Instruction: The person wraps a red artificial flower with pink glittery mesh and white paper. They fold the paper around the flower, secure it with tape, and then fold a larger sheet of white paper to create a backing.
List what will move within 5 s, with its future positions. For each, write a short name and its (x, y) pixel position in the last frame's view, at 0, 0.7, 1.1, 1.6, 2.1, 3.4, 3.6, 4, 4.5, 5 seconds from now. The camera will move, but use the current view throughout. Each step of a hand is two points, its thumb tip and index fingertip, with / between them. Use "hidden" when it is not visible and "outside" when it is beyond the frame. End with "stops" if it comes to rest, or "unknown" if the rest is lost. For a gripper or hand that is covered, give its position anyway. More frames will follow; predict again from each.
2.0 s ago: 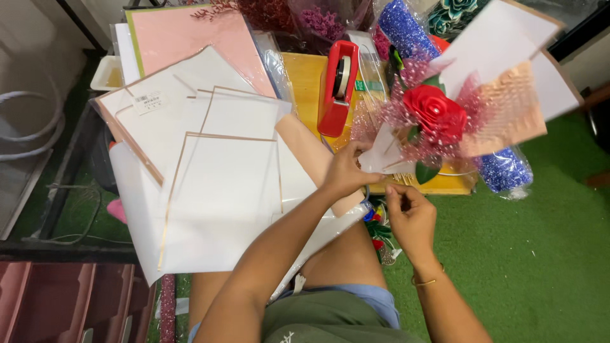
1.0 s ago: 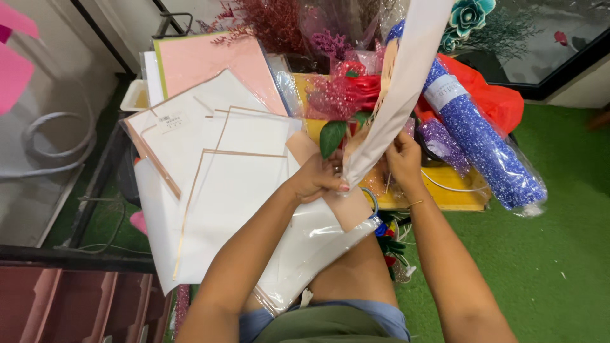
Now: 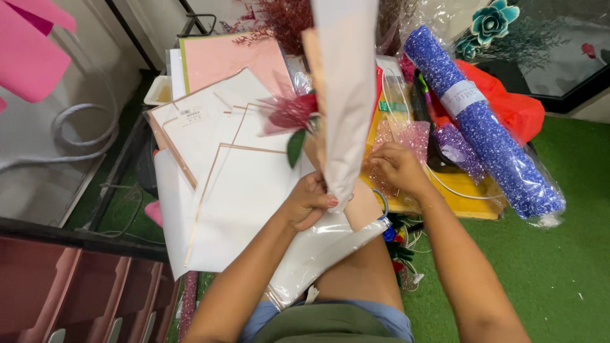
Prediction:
red rose bouquet with pink mesh and white paper: (334, 110) (327, 119) (368, 118) (358, 114) (358, 143) (340, 183) (336, 177) (343, 173) (345, 168) (336, 146)
left hand: (341, 204)/(343, 176) (339, 215)/(315, 185) (344, 189)/(311, 173) (337, 190)/(302, 177) (332, 222)/(307, 187) (316, 246)/(309, 231) (313, 244)/(305, 232) (315, 243)/(305, 230) (315, 239)/(306, 227) (320, 227)/(308, 213)
right hand: (372, 161)/(370, 161) (348, 214)/(347, 208) (339, 194)/(357, 207) (337, 200)/(352, 190) (349, 212)/(356, 206) (377, 136)/(375, 119) (384, 107)/(381, 96) (397, 142)/(409, 133) (405, 139)/(419, 125) (388, 214)/(351, 197)

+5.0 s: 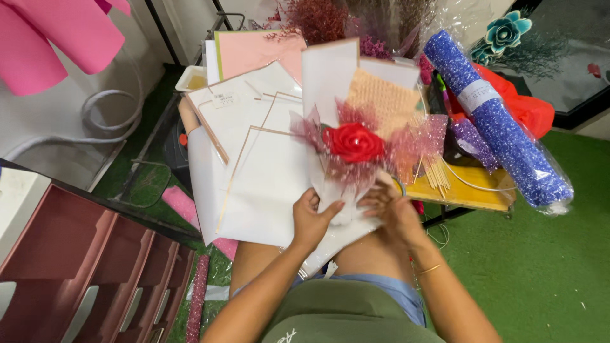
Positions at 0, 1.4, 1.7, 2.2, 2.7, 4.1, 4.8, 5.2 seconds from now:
red rose bouquet with pink mesh and white paper: (357, 133) (409, 130) stops
white gold-edged wrapping sheet: hidden hidden (254, 213) (271, 185) (229, 197) (289, 160) (292, 149) (293, 149)
white gold-edged wrapping sheet: (270, 186) (289, 172) (286, 166) (332, 151) (318, 154) (254, 144) stops
left hand: (341, 205)/(329, 193) (252, 184)/(248, 188) (250, 185)/(248, 188) (246, 187)/(241, 187) (175, 177)/(170, 174) (251, 173)/(245, 160) (298, 163)/(292, 147) (299, 166)/(294, 151)
right hand: (409, 192)/(371, 180) (309, 218)/(306, 218) (321, 204)/(327, 201) (359, 182)/(357, 178) (331, 200)/(325, 211) (302, 181)/(305, 168) (307, 169)/(303, 157) (309, 168)/(302, 154)

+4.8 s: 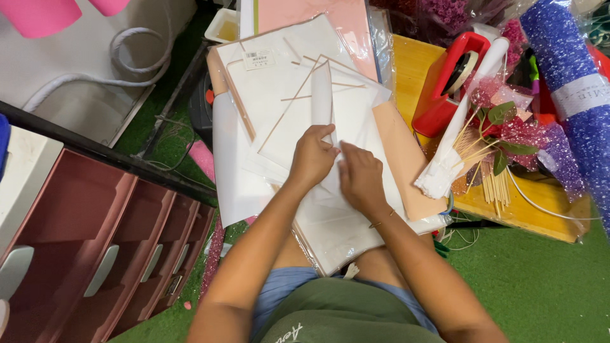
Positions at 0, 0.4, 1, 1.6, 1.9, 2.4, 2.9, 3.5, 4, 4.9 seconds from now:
white gold-edged wrapping sheet: (329, 133) (330, 132) (332, 135) (335, 136) (335, 137) (336, 136) (336, 136) (336, 136) (337, 140) (337, 143)
left hand: (333, 153)/(329, 130) (333, 154)/(330, 135) (323, 146)/(328, 121) (322, 128)/(336, 120) (335, 124)/(336, 113) (333, 130)/(334, 111) (337, 126)/(336, 109) (337, 127)/(335, 109) (341, 137)/(336, 108) (339, 136)/(335, 107)
right hand: (342, 160)/(340, 144) (344, 159)/(339, 140) (345, 166)/(333, 144) (346, 167)/(334, 147) (346, 167)/(333, 148) (346, 166)/(332, 148) (345, 167)/(332, 149) (344, 166)/(331, 149) (345, 206)/(333, 191) (472, 87)/(477, 95)

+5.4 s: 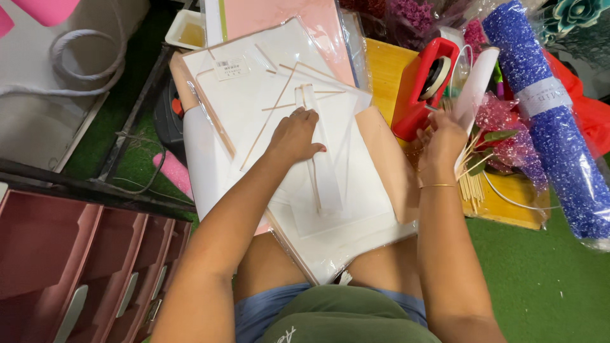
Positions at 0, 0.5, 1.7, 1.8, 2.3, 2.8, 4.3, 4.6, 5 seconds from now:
left hand: (323, 147)/(315, 118) (323, 147)/(315, 118) (322, 148)/(317, 131) (322, 147)/(317, 129) (322, 147)/(315, 129) (322, 148)/(314, 129) (320, 149)/(309, 105) (319, 148)/(310, 107) (322, 148)/(317, 128)
right hand: (432, 111)/(437, 115) (364, 123)/(362, 121) (344, 119)/(349, 95) (369, 105)/(377, 97) (432, 94)/(427, 107) (423, 124)/(414, 129) (309, 132)/(315, 124) (312, 131)/(326, 135) (399, 120)/(405, 119)

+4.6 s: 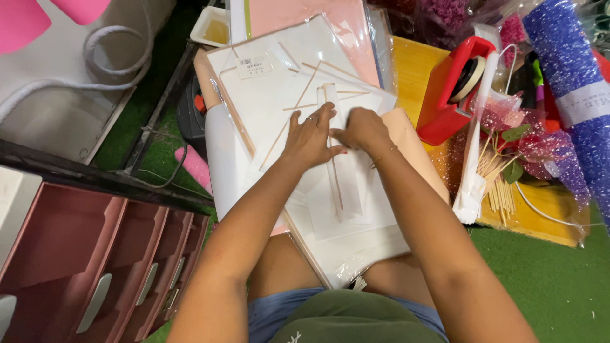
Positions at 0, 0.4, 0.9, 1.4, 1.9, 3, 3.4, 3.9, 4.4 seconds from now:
left hand: (340, 150)/(333, 108) (343, 150)/(339, 130) (344, 150)/(342, 116) (343, 150)/(341, 120) (343, 150)/(340, 121) (342, 149)/(340, 135) (342, 148)/(337, 128) stops
right hand: (334, 133)/(347, 136) (426, 124)/(432, 123) (465, 93)/(478, 92) (460, 123)/(457, 123) (427, 132)/(425, 117) (350, 144)/(368, 152) (356, 172)/(345, 165) (329, 209)/(321, 197) (335, 171)/(336, 148)

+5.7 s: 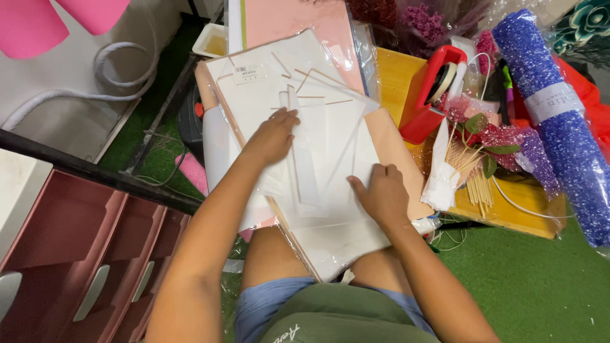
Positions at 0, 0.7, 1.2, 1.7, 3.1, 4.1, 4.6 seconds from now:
red rose bouquet with pink mesh and white paper: (464, 136) (464, 136) (464, 136) (464, 136) (464, 136) (463, 140) (482, 126)
white gold-edged wrapping sheet: (303, 154) (282, 157) (279, 152) (245, 161) (158, 146) (223, 146) (252, 144)
white gold-edged wrapping sheet: (341, 152) (375, 133) (343, 151) (319, 158) (303, 147) (317, 143) (317, 143)
left hand: (289, 137)/(298, 124) (270, 128)/(279, 118) (343, 206)/(351, 186) (267, 182)/(216, 152) (167, 187)/(147, 178) (232, 185)/(233, 170) (244, 183)/(245, 168)
right hand: (349, 180)/(375, 172) (411, 145)/(422, 142) (383, 160)/(395, 151) (373, 196)/(377, 186) (266, 211)/(265, 179) (435, 188)/(453, 187) (465, 183)/(465, 181)

